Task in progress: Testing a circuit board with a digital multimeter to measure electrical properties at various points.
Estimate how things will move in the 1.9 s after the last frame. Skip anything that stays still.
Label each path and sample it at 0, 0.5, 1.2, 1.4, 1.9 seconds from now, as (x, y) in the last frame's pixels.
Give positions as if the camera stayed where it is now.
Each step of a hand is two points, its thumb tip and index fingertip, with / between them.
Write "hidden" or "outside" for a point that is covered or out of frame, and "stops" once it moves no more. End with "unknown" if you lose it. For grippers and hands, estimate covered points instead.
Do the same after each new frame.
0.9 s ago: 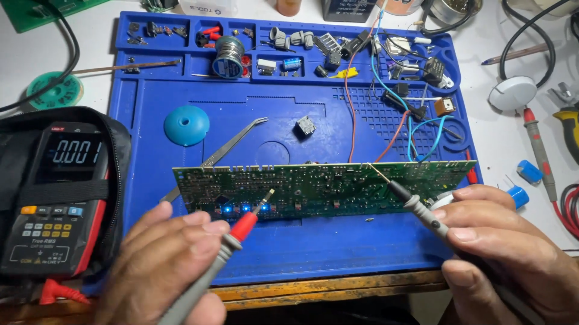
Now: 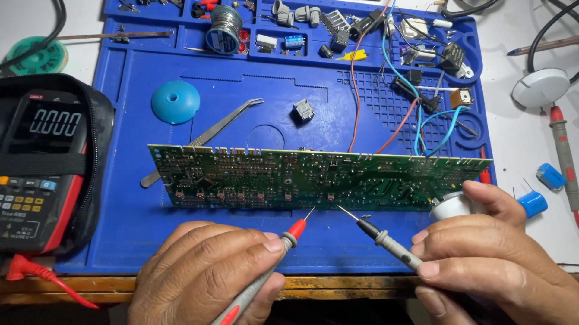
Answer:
red-tipped multimeter probe: (266, 273) (269, 268) (280, 264) stops
black-tipped multimeter probe: (407, 257) (400, 253) stops
left hand: (279, 275)/(277, 243) (283, 271)/(281, 242) (298, 260)/(301, 233) (301, 257)/(304, 230) (305, 261)/(304, 230)
right hand: (418, 275)/(424, 273) (404, 265)/(415, 266) (399, 263)/(410, 267) stops

